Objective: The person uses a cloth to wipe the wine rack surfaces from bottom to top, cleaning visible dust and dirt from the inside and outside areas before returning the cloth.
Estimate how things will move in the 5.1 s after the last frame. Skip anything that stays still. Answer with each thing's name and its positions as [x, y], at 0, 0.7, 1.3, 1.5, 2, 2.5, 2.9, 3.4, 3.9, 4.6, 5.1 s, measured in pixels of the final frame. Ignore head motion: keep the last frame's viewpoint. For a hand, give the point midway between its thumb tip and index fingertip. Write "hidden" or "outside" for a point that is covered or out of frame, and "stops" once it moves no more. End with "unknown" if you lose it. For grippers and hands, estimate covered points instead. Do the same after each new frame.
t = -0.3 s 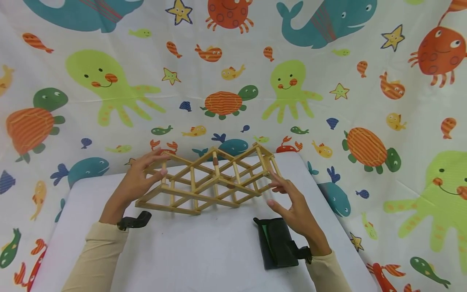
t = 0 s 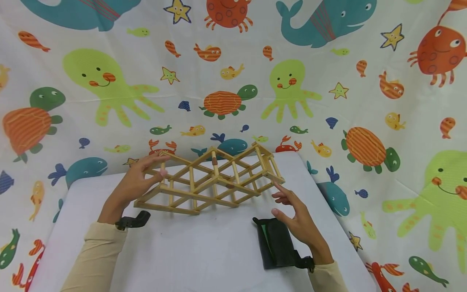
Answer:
dark folded cloth with green stripe: [276, 243] [276, 243] [276, 243] [277, 242] [274, 243] [271, 241] [265, 226] [257, 211] [236, 197] [237, 198] [243, 194]
right hand: [270, 198] [275, 217] [276, 228] [275, 232] [268, 238] [261, 237] [257, 221] [250, 205] [230, 191] [228, 189] [235, 187]

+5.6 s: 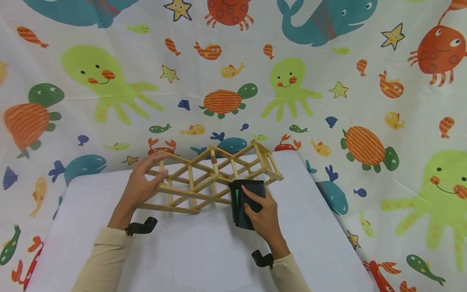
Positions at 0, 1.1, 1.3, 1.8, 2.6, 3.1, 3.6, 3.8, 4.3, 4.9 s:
dark folded cloth with green stripe: [248, 204] [251, 214] [245, 203] [248, 200] [257, 195] [258, 194] [259, 194] [247, 204] [249, 204] [273, 188]
right hand: [239, 196] [242, 207] [237, 197] [239, 192] [251, 188] [252, 186] [254, 186] [244, 193] [243, 193] [269, 179]

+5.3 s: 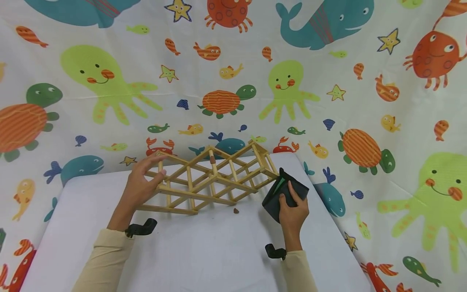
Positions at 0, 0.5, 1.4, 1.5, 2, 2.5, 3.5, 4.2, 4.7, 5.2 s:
dark folded cloth with green stripe: [285, 196] [277, 192] [226, 198] [219, 200] [213, 205] [212, 203] [188, 212] [183, 209] [193, 219] [162, 218]
right hand: [282, 187] [275, 181] [220, 191] [211, 195] [204, 197] [204, 196] [178, 207] [172, 205] [183, 214] [150, 214]

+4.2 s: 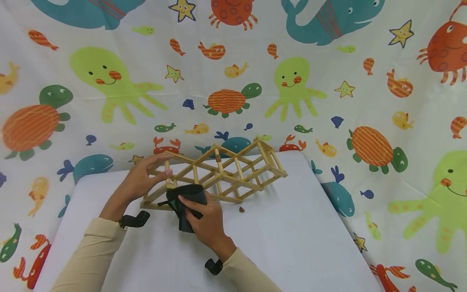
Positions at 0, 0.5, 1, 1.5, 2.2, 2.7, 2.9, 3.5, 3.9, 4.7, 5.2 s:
dark folded cloth with green stripe: [188, 208] [198, 218] [168, 217] [166, 217] [160, 229] [165, 228] [180, 233] [183, 230] [194, 223] [188, 226] [182, 226]
right hand: [177, 204] [188, 213] [156, 212] [154, 211] [146, 222] [153, 224] [167, 224] [171, 221] [184, 215] [179, 214] [173, 219]

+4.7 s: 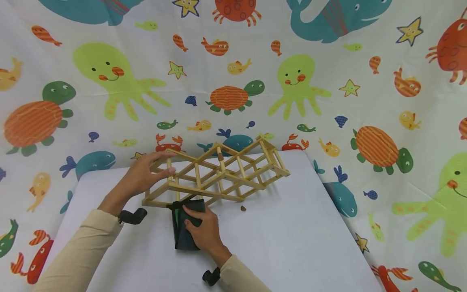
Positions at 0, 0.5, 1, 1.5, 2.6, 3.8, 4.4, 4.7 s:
dark folded cloth with green stripe: [189, 224] [183, 224] [189, 227] [199, 229] [201, 225] [207, 217] [224, 215] [213, 212]
right hand: [181, 212] [174, 216] [179, 221] [189, 220] [192, 216] [198, 209] [216, 203] [207, 202]

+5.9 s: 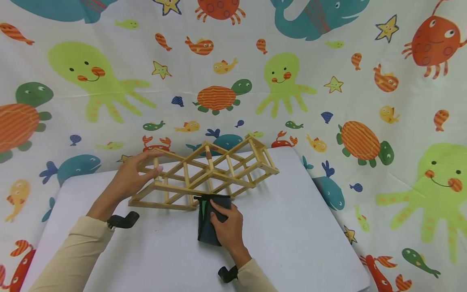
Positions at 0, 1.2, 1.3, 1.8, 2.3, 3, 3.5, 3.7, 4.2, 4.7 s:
dark folded cloth with green stripe: [215, 219] [204, 219] [200, 223] [211, 211] [220, 216] [224, 216] [229, 218] [222, 216] [232, 216] [222, 210]
right hand: [206, 207] [196, 209] [192, 212] [205, 200] [211, 204] [216, 206] [224, 206] [215, 205] [224, 204] [218, 196]

